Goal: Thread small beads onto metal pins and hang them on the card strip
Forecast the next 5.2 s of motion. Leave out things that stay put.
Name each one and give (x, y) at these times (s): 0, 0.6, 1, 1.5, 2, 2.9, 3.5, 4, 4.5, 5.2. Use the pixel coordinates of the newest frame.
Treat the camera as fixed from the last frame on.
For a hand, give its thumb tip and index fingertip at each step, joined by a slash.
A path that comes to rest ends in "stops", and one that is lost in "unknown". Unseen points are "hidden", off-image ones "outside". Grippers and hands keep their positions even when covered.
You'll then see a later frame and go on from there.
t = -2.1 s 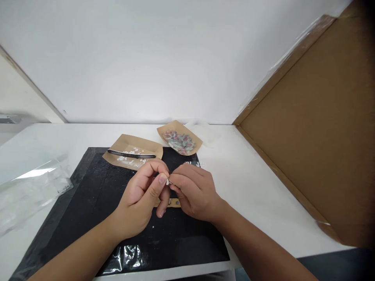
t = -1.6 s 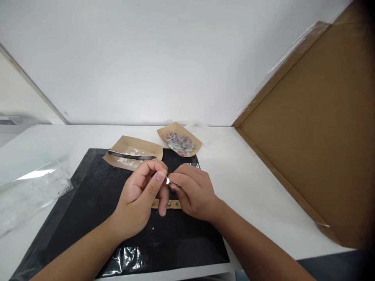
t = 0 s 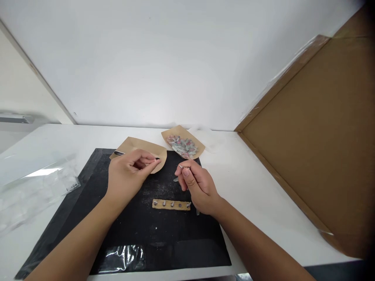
small metal nail clipper: hidden hidden hidden (178, 173) (179, 177) (181, 182) (187, 178) (179, 174) (179, 175) (177, 178)
small silver beaded pin: hidden hidden hidden (171, 172) (173, 178) (175, 184) (174, 180) (174, 176) (174, 173) (174, 176)
left hand: (159, 160)/(153, 160) (145, 155)/(149, 149) (153, 159)/(148, 163) (143, 155)/(150, 139) (167, 177)/(178, 172) (170, 185)/(171, 190) (160, 161)/(160, 167) (169, 178)/(173, 177) (171, 177)/(173, 173) (169, 179)/(173, 177)
right hand: (184, 170)/(176, 175) (182, 169)/(175, 174) (180, 170)/(174, 175) (176, 175)/(170, 174) (177, 178)/(172, 184) (176, 185)/(173, 194) (176, 178)/(165, 179) (179, 174)/(175, 178) (184, 170)/(178, 172) (183, 173)/(177, 178)

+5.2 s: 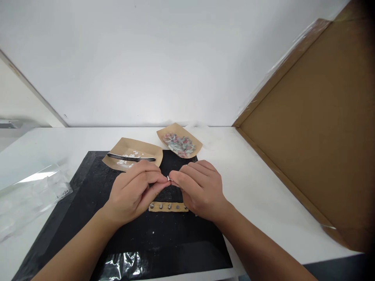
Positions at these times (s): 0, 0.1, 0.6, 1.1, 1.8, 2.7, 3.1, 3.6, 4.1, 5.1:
small metal nail clipper: (172, 180) (172, 180) (174, 179) (174, 181) (172, 179) (175, 178) (174, 179) (171, 178) (175, 174) (179, 169)
small silver beaded pin: (168, 179) (168, 179) (169, 179) (168, 180) (170, 177) (171, 177) (169, 177) (168, 176) (170, 173) (174, 167)
right hand: (178, 175)/(172, 180) (178, 175)/(172, 180) (178, 172)/(174, 178) (178, 173)/(173, 179) (180, 171)/(173, 177) (181, 171)/(175, 176) (178, 172)/(173, 176) (178, 172)/(172, 177) (180, 168)/(175, 172) (182, 165)/(177, 168)

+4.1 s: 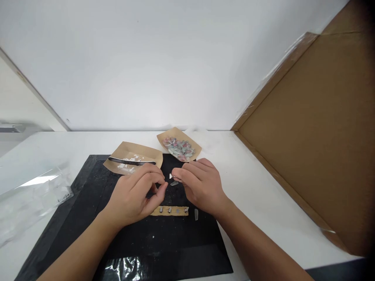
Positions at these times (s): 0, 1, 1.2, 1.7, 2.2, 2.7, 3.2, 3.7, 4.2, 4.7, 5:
small metal nail clipper: (175, 177) (179, 173) (180, 169) (176, 170) (176, 177) (176, 175) (179, 179) (199, 184) hidden hidden hidden
small silver beaded pin: (171, 176) (174, 171) (176, 168) (172, 169) (171, 175) (171, 173) (173, 182) (179, 197) (180, 203) (178, 201) (178, 206)
left hand: (162, 185)/(163, 183) (163, 183)/(165, 185) (162, 179)/(161, 181) (143, 161)/(136, 170) (140, 159)/(141, 161) (148, 163)/(153, 155) (166, 185)/(172, 183) (173, 198)/(178, 197) (179, 207)/(180, 208) (170, 214)/(168, 203) (167, 215)/(166, 207)
right hand: (180, 172)/(175, 176) (182, 168)/(177, 172) (182, 167)/(178, 170) (177, 171)/(174, 172) (176, 176)/(175, 180) (175, 175)/(173, 177) (174, 180)/(165, 185) (183, 198)/(176, 182) (178, 212)/(180, 206) (178, 209)/(179, 205) (178, 212)/(178, 211)

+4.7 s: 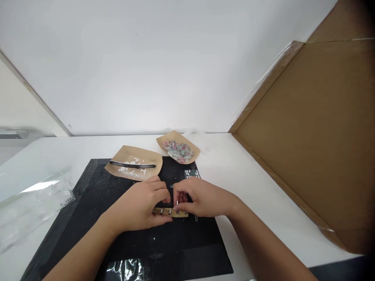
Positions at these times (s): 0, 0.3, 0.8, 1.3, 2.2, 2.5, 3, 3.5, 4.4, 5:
small silver beaded pin: (170, 211) (170, 211) (170, 211) (170, 211) (170, 211) (170, 211) (171, 210) (177, 205) (170, 185) (170, 182)
left hand: (169, 216)/(168, 205) (167, 217)/(166, 209) (167, 216)/(164, 211) (165, 215)/(163, 211) (167, 217)/(165, 213) (170, 218)/(168, 213) (172, 212)/(172, 214) (177, 208)/(175, 208) (167, 188)/(172, 182) (165, 187)/(169, 184)
right hand: (177, 211)/(178, 207) (178, 214)/(178, 212) (178, 213)/(178, 211) (181, 212)/(180, 213) (181, 211)/(179, 213) (183, 210)/(180, 210) (181, 213)/(180, 209) (183, 216)/(180, 206) (172, 187)/(177, 197) (171, 190)/(175, 194)

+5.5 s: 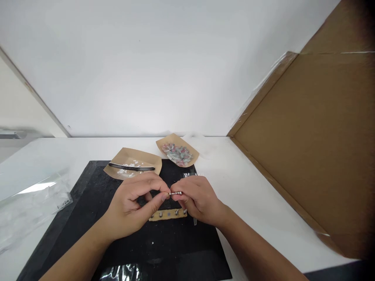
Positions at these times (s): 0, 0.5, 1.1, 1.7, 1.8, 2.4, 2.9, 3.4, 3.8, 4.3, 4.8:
left hand: (164, 194)/(170, 197) (166, 192)/(167, 196) (166, 196)/(167, 196) (165, 197)/(164, 199) (165, 196)/(164, 199) (167, 197)/(165, 193) (166, 197)/(165, 199) (160, 203)/(162, 202) (163, 201)/(163, 200) (160, 203)/(161, 203) (161, 202)/(162, 200)
right hand: (174, 195)/(173, 200) (172, 192)/(170, 205) (173, 188)/(175, 205) (169, 191)/(176, 205) (168, 191)/(176, 206) (172, 186)/(179, 202) (170, 193)/(177, 205) (167, 198)/(176, 210) (169, 196)/(177, 206) (166, 200)/(175, 208) (167, 195)/(173, 207)

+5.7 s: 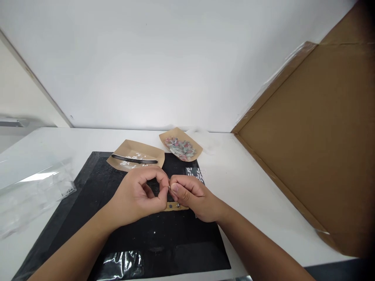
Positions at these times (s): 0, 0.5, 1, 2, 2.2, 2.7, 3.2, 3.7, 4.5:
small silver beaded pin: (169, 187) (170, 188) (169, 188) (169, 190) (169, 191) (169, 190) (169, 190) (169, 188) (178, 179)
left hand: (163, 192)/(165, 193) (163, 194)/(165, 195) (164, 194)/(166, 194) (163, 197)/(164, 197) (163, 196)/(165, 197) (163, 196)/(165, 196) (164, 197)/(166, 196) (166, 194)/(166, 194) (169, 181)/(175, 174)
right hand: (171, 188)/(179, 199) (170, 191)/(179, 200) (171, 188)/(178, 200) (170, 191)/(179, 202) (169, 193)/(178, 202) (170, 192)/(179, 202) (170, 192)/(179, 203) (171, 188)/(179, 202) (182, 174)/(185, 192)

